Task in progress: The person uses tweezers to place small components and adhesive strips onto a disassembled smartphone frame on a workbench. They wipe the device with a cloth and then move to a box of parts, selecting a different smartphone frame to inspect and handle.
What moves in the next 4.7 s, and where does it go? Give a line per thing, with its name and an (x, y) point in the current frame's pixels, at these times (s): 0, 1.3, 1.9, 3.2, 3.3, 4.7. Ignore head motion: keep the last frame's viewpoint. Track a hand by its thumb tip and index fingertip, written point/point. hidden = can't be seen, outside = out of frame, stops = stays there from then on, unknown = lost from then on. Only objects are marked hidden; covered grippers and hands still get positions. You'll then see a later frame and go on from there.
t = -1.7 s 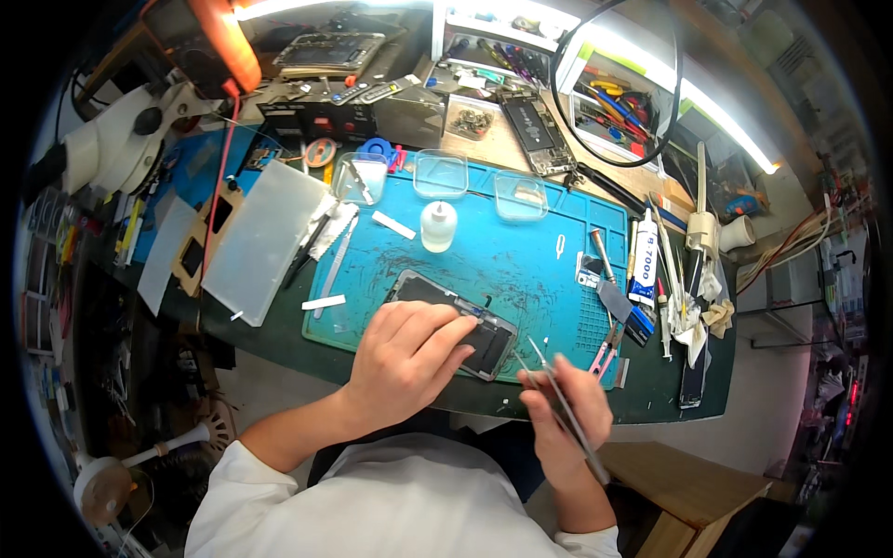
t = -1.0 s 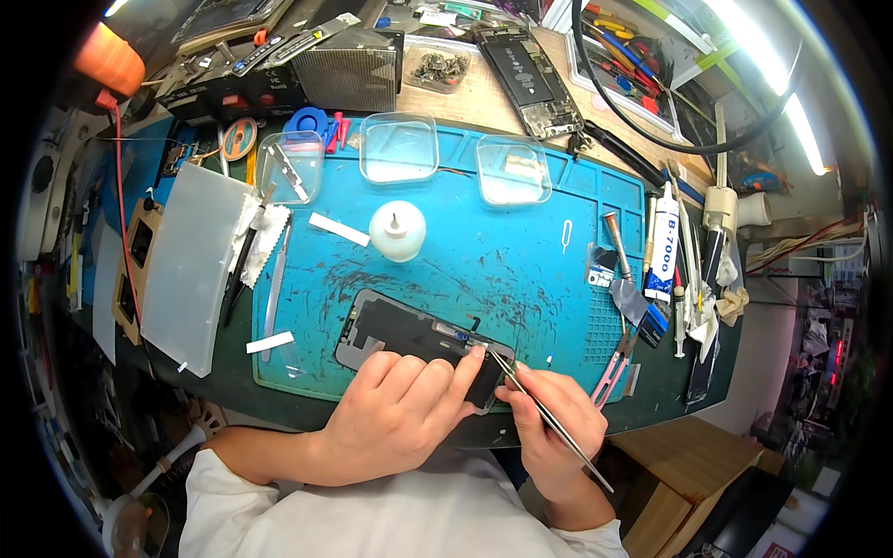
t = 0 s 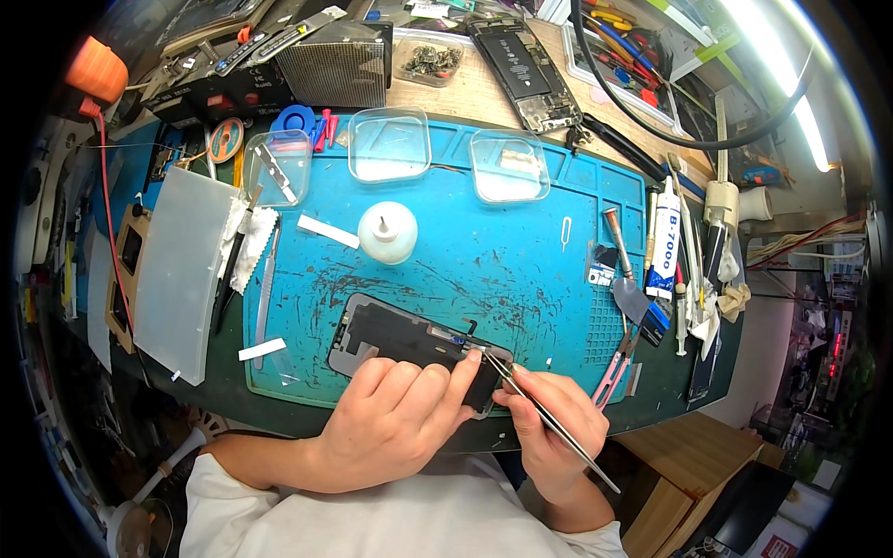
right hand: (501, 396)/(515, 370) (498, 398)/(514, 369) (491, 422)/(504, 396) (500, 398)/(510, 368) stops

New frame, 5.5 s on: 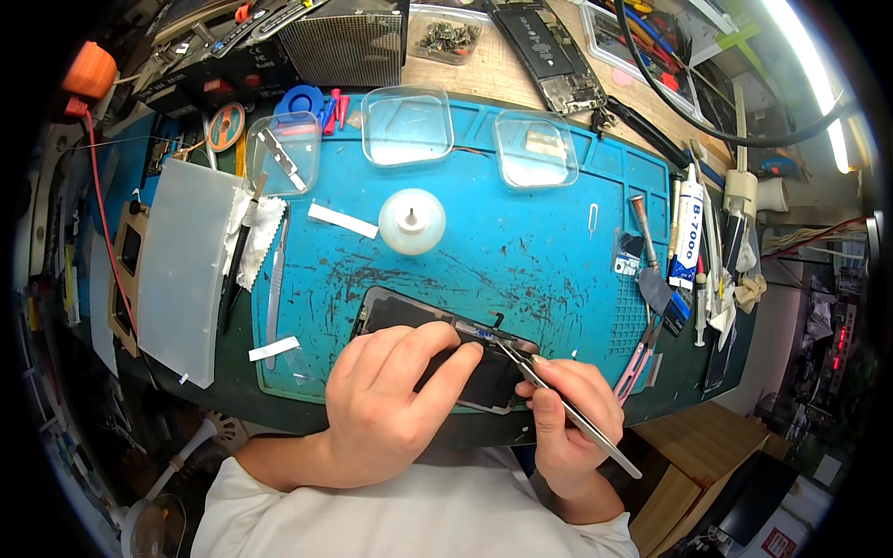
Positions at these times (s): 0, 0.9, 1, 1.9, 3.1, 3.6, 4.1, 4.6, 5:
black smartphone screen assembly: (442, 350) (443, 350) (444, 350) (448, 345) (447, 410) (458, 416) (461, 422) (494, 439) (495, 369)
metal tweezers: (568, 407) (550, 412) (551, 417) (616, 365) (627, 353) stops
left hand: (444, 374)/(467, 348) (442, 372)/(464, 352) (440, 375)/(462, 355) (408, 371)/(433, 305) (412, 426)/(401, 404) (428, 437)/(417, 411) (434, 441)/(423, 414) (470, 455)/(507, 358) (524, 431)/(500, 331)
right hand: (529, 388)/(537, 360) (500, 413)/(517, 376) (502, 423)/(518, 385) (631, 370)/(641, 340) (545, 407)/(534, 391) (546, 417)/(535, 400) (543, 429)/(540, 402) (557, 450)/(552, 416) (520, 436)/(532, 395)

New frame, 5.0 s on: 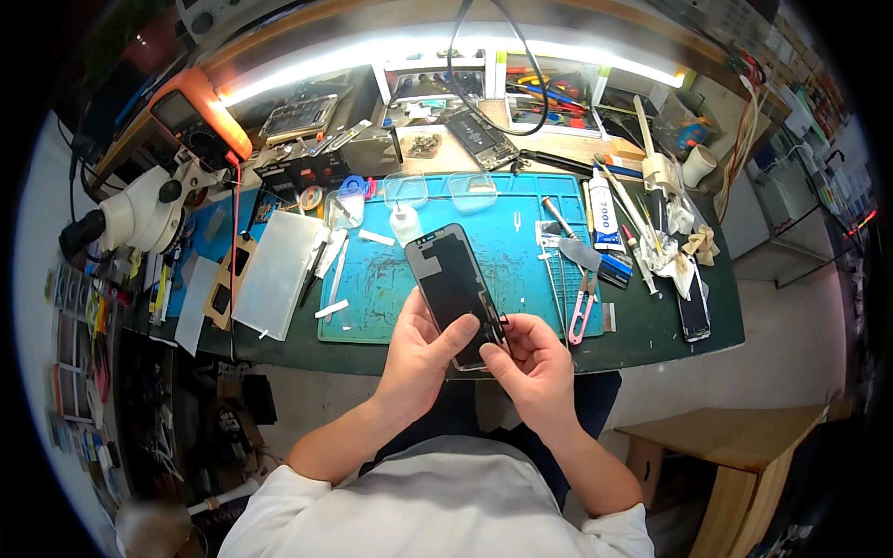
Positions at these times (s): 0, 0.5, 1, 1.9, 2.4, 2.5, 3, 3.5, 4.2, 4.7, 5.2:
black smartphone screen assembly: (456, 296) (456, 299) (457, 301) (478, 319) (482, 323) (483, 323) (484, 325) (488, 326) stops
left hand: (472, 321)/(459, 278) (478, 325)/(456, 276) (479, 333)/(455, 274) (490, 355)/(473, 280) (489, 361)/(479, 284) (489, 361)/(479, 284) (489, 363)/(479, 286) (490, 364)/(478, 282) (491, 369)/(479, 283) stops
right hand: (485, 350)/(490, 322) (497, 342)/(493, 327) (495, 344)/(493, 327) (517, 345)/(506, 319) (510, 359)/(500, 331) (510, 359)/(500, 332) (506, 359)/(501, 334) (508, 361)/(504, 339) (509, 366)/(509, 346) stops

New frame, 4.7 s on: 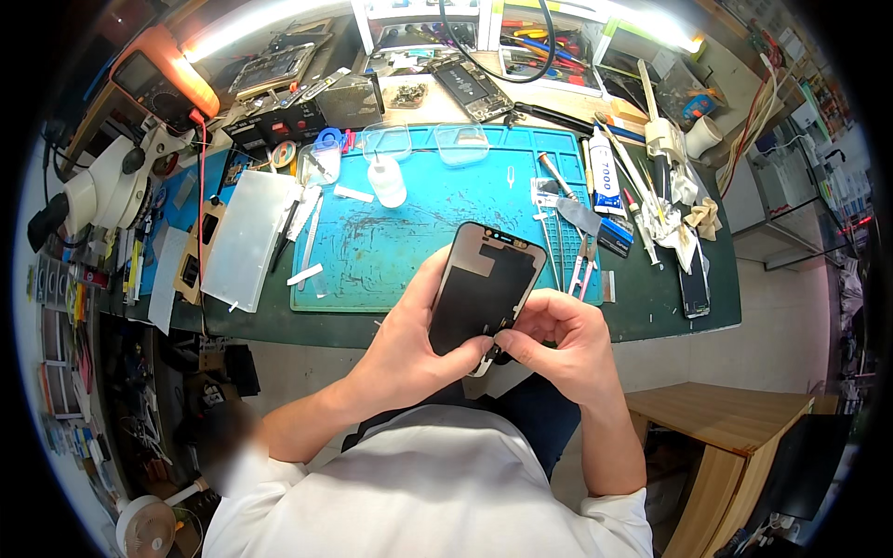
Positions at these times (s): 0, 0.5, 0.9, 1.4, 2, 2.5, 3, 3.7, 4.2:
left hand: (481, 343)/(468, 245) (482, 345)/(469, 244) (483, 342)/(470, 243) (492, 334)/(479, 243) (487, 341)/(483, 265) (484, 343)/(480, 266) (479, 343)/(479, 265) (483, 347)/(474, 265) (480, 342)/(468, 264)
right hand: (502, 338)/(501, 316) (501, 336)/(502, 315) (502, 335)/(501, 314) (504, 331)/(501, 309) (502, 318)/(503, 294) (496, 321)/(498, 301) (496, 318)/(498, 301) stops

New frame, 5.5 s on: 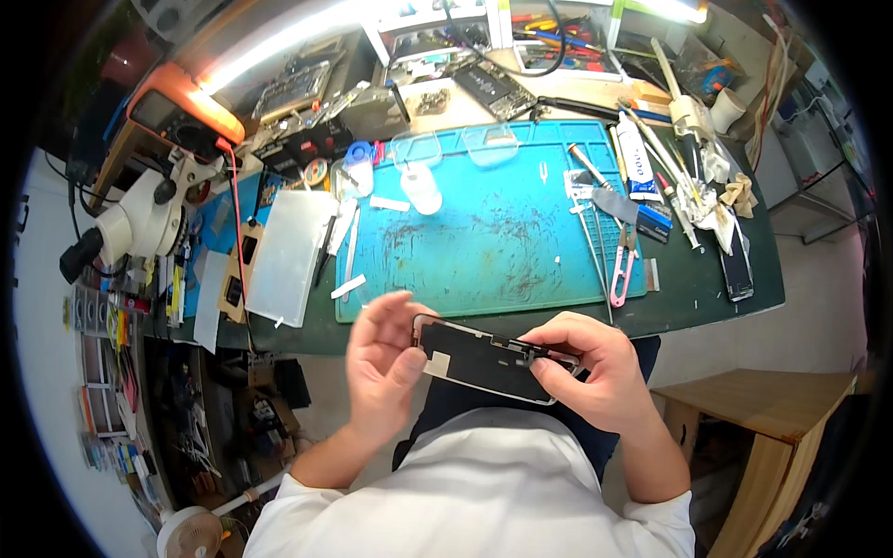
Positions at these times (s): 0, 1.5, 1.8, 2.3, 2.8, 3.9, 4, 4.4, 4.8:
black smartphone screen assembly: (491, 361) (497, 388) (489, 382) (497, 384) (494, 338) (472, 266) stops
small white wiping cloth: hidden hidden hidden hidden hidden (713, 166) (718, 166) (595, 396) (564, 423)
left hand: (427, 356)/(402, 292) (483, 393)/(469, 384) (476, 370)/(474, 367) (487, 382)/(496, 358) (473, 387)/(481, 287) (406, 296)/(403, 265) (408, 298)/(405, 268) (593, 414)/(603, 344) (553, 413)/(576, 386)
right hand: (541, 367)/(524, 345) (525, 381)/(526, 369) (524, 372)/(520, 341) (520, 372)/(520, 348) (526, 333)/(528, 297) (722, 166)/(731, 167) (728, 161)/(736, 163) (622, 408)/(624, 398) (586, 430)/(581, 421)

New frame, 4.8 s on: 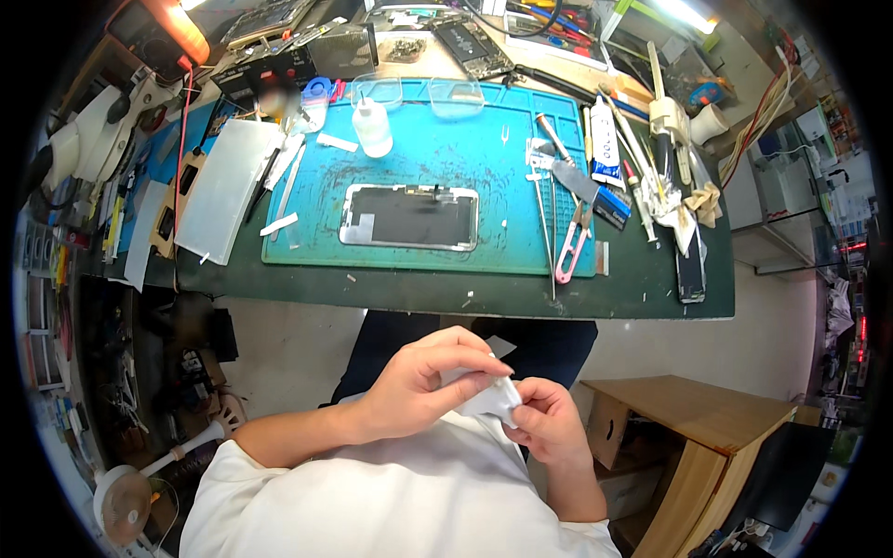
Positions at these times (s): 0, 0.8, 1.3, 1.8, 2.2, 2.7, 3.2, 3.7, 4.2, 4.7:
small white wiping cloth: (491, 399) (551, 327) (557, 228) (472, 314) (468, 316) (496, 270) (489, 212) (494, 220) (486, 218) (482, 224)
translucent squeeze bottle: (373, 127) (373, 127) (383, 202) (386, 269) (385, 270) (368, 229) (369, 145) stops
pink utility knife: (572, 247) (572, 247) (608, 238) stops
left hand: (480, 387)/(507, 361) (375, 152)/(347, 106) (385, 227)/(387, 164) (372, 283)/(406, 252) (375, 286)/(405, 254) (370, 250)/(369, 201) (373, 174)/(359, 116) (367, 234)/(361, 155) (398, 280)/(416, 216) (399, 277)/(413, 217)
right hand: (515, 410)/(509, 400) (560, 327)/(548, 300) (557, 228)/(549, 210) (478, 303)/(455, 284) (474, 308)/(448, 291) (505, 287)/(490, 258) (517, 235)/(489, 211) (521, 241)/(490, 216) (520, 244)/(487, 213) (521, 247)/(483, 213)

